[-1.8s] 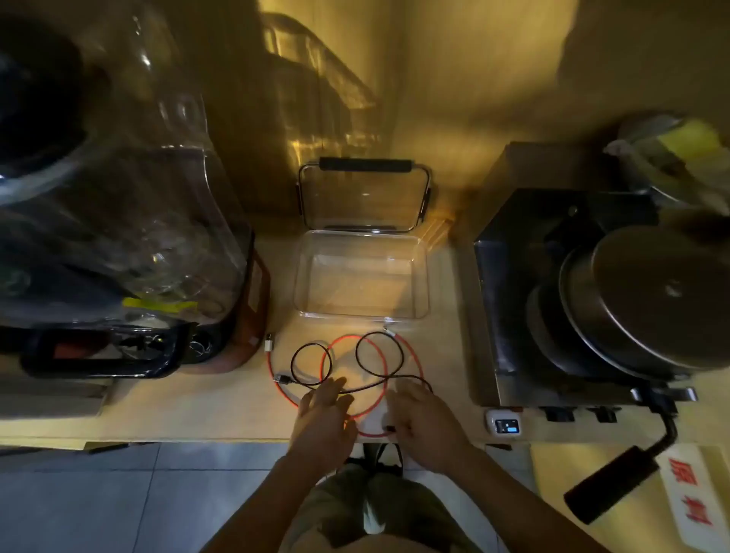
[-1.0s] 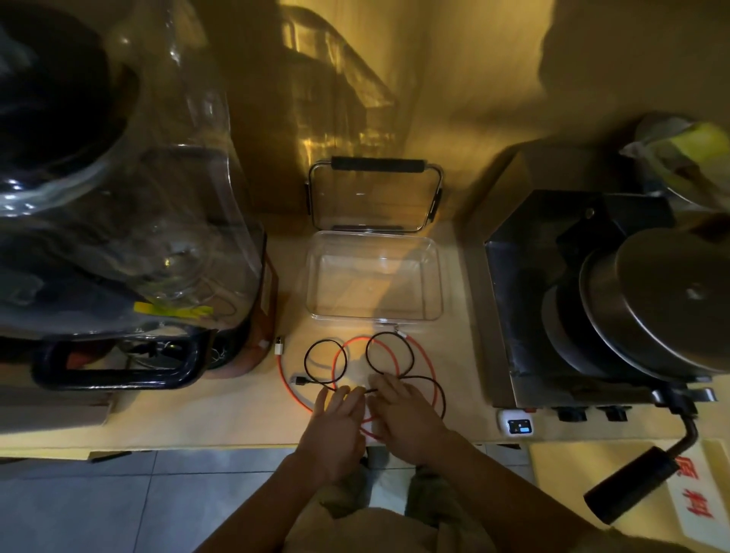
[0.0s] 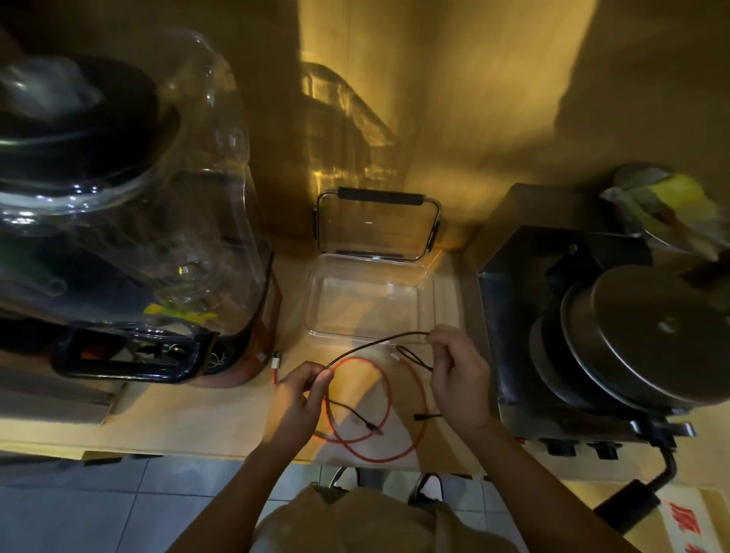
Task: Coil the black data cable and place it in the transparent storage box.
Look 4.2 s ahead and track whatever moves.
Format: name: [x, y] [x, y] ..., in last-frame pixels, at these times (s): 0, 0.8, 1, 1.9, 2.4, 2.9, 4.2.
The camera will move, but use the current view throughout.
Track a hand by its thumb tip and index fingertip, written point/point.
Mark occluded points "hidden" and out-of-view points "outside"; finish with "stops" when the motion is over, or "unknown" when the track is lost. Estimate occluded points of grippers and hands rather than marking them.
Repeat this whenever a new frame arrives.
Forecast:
black data cable: [382, 341] [395, 305] [390, 297] [381, 309] [355, 369] [360, 371] [360, 317]
left hand: [328, 368]/[330, 382] [291, 348]/[286, 381] [290, 335]/[288, 374] [314, 304]/[342, 279] [353, 300]/[362, 265] [371, 327]/[384, 291] [310, 289]/[287, 334]
right hand: [443, 347]/[428, 339] [476, 304]/[468, 301] [474, 310]/[462, 328] [426, 351]/[414, 347] [393, 387]/[377, 386] [399, 386]/[382, 388] [452, 339]/[449, 347]

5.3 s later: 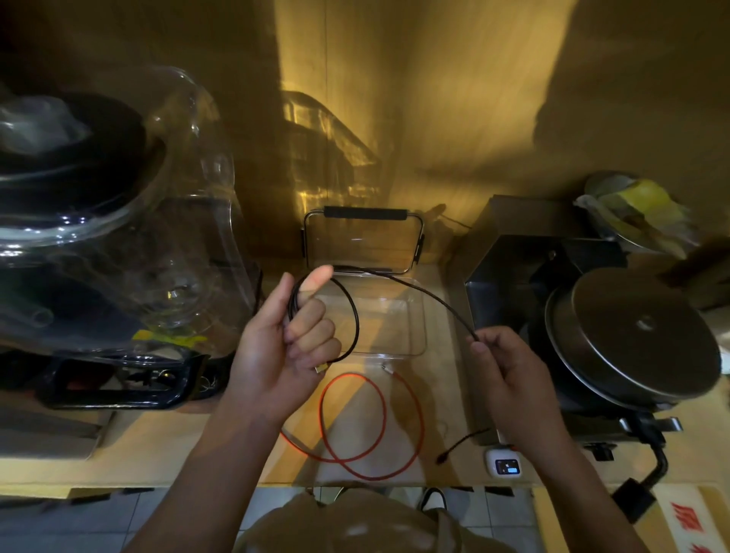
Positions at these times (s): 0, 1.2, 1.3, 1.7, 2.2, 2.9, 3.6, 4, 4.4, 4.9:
black data cable: [351, 302] [361, 346] [371, 345] [398, 356] [363, 328] [382, 345] [404, 341] [393, 322] [395, 322] [385, 333]
left hand: [296, 278]/[333, 272] [370, 325]/[380, 296] [379, 346]/[394, 330] [383, 343]/[371, 391] [319, 294]/[344, 294] [401, 347]/[420, 327] [388, 305]/[397, 326] [368, 287]/[382, 303] [369, 293]/[387, 317] [360, 317]/[380, 322]
right hand: [473, 347]/[463, 352] [403, 389]/[400, 394] [408, 386]/[407, 387] [463, 337]/[460, 337] [448, 369]/[433, 361] [401, 394]/[400, 393] [449, 315]/[432, 309] [422, 325]/[397, 320] [393, 321]/[378, 335] [411, 302]/[400, 323]

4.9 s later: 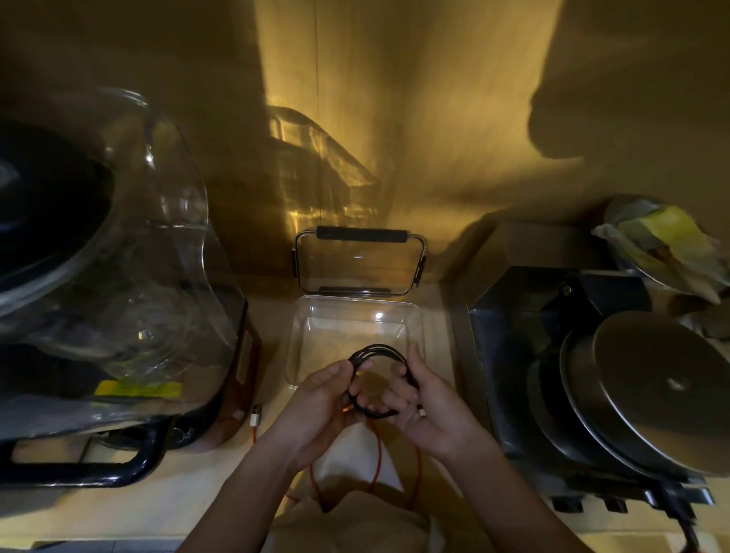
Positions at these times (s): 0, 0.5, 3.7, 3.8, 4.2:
black data cable: [381, 381] [374, 367] [322, 339] stops
left hand: [353, 362]/[375, 366] [352, 373]/[369, 363] [324, 359]/[323, 352] [328, 357]/[328, 347] [327, 355]/[329, 349]
right hand: [410, 344]/[397, 373] [395, 339]/[381, 353] [352, 340]/[349, 330] [358, 335]/[353, 331] [365, 337]/[357, 332]

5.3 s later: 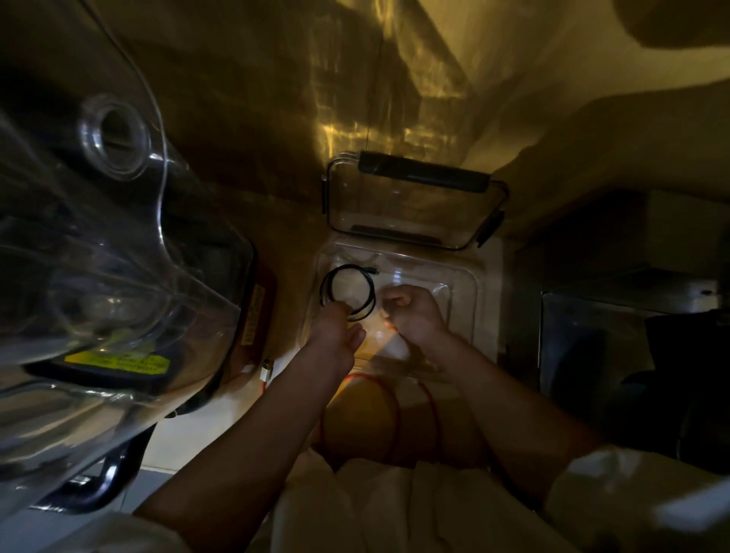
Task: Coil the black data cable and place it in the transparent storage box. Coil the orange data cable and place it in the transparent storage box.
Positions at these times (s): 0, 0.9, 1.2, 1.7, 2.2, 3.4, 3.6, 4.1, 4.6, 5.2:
orange data cable: [367, 410] [367, 410] [367, 410] [367, 410] [367, 410] [366, 421] [378, 407] [377, 392] [380, 389] [416, 360]
left hand: [350, 309]/[351, 304] [348, 331]/[355, 324] [327, 364]/[339, 365] [325, 455]/[334, 447] [328, 487]/[347, 456] [328, 461]/[334, 461] [325, 440]/[329, 447] [284, 382]/[289, 381] [288, 360]/[290, 353] [373, 438]/[374, 435]
right hand: [382, 305]/[376, 302] [385, 321]/[384, 318] [396, 346]/[391, 340] [395, 441]/[389, 432] [383, 514]/[370, 481] [424, 477]/[415, 468] [445, 475]/[442, 493] [490, 492]/[462, 508] [521, 526]/outside [587, 492]/[568, 532]

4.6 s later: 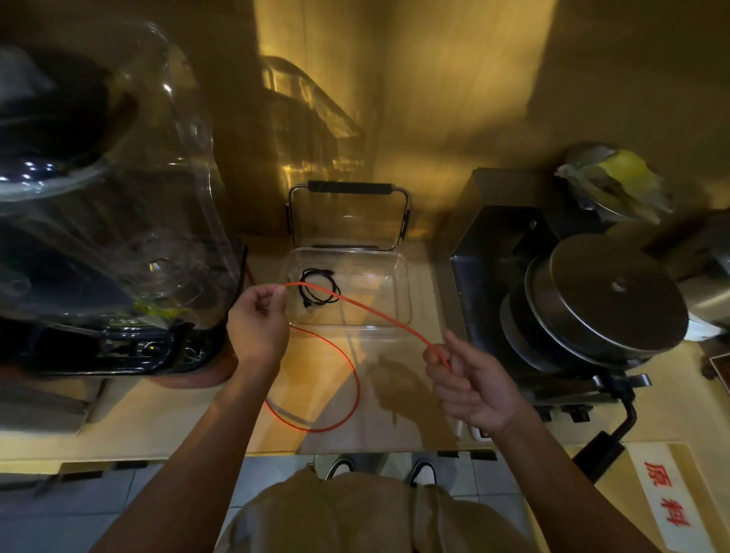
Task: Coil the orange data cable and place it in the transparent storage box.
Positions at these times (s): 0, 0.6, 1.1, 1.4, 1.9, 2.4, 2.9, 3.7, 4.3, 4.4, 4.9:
orange data cable: [348, 331] [368, 297] [403, 355] [417, 327] [391, 331] [437, 311] [431, 304] [430, 328] [420, 365] [414, 357] [418, 345]
left hand: [278, 289]/[279, 288] [341, 321]/[342, 324] [392, 349]/[389, 356] [407, 347]/[404, 354] [390, 324]/[369, 327] [356, 376]/[339, 375] [340, 338]/[337, 340] [381, 344]/[373, 358] [429, 339]/[415, 337] [422, 321]/[409, 328] [379, 310]/[368, 324]
right hand: [437, 335]/[423, 360] [458, 291]/[448, 304] [430, 289]/[414, 304] [401, 313]/[390, 338] [423, 306]/[431, 348] [490, 287]/[498, 317] [487, 288]/[491, 320] [481, 276]/[462, 292] [407, 314]/[400, 352] [414, 308]/[406, 355] [439, 304]/[449, 340]

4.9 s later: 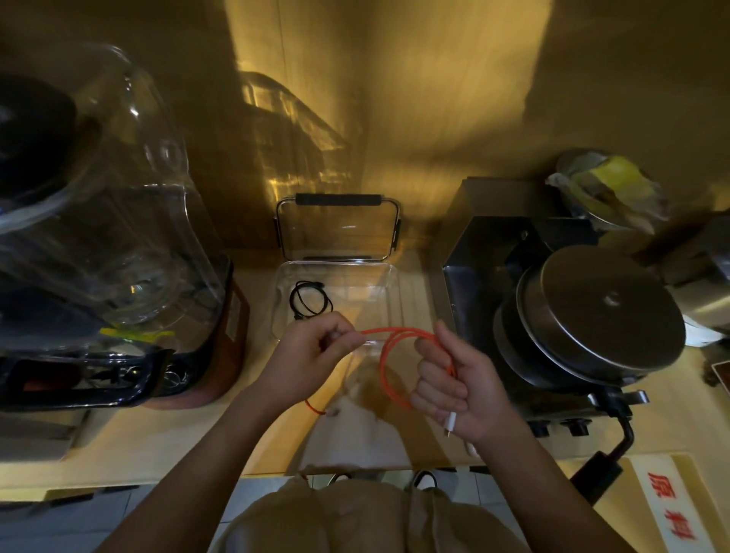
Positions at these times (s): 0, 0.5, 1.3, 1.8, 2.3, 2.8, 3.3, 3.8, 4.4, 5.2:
orange data cable: [408, 363] [443, 326] [452, 323] [424, 359] [407, 378] [407, 385] [405, 376] [397, 372] [381, 358] [359, 324]
left hand: [364, 332]/[353, 346] [319, 354]/[319, 359] [344, 364]/[346, 366] [418, 355]/[417, 363] [410, 339]/[392, 344] [377, 341]/[378, 346] [363, 363]/[383, 357] [360, 369]/[380, 364] [351, 354]/[371, 338] [328, 323]/[345, 307]
right hand: [425, 325]/[435, 364] [479, 301]/[483, 334] [494, 290]/[478, 307] [417, 321]/[399, 341] [413, 340]/[412, 378] [417, 346]/[430, 379] [426, 336]/[437, 374] [422, 329]/[417, 373] [422, 331]/[388, 351] [379, 341]/[368, 350]

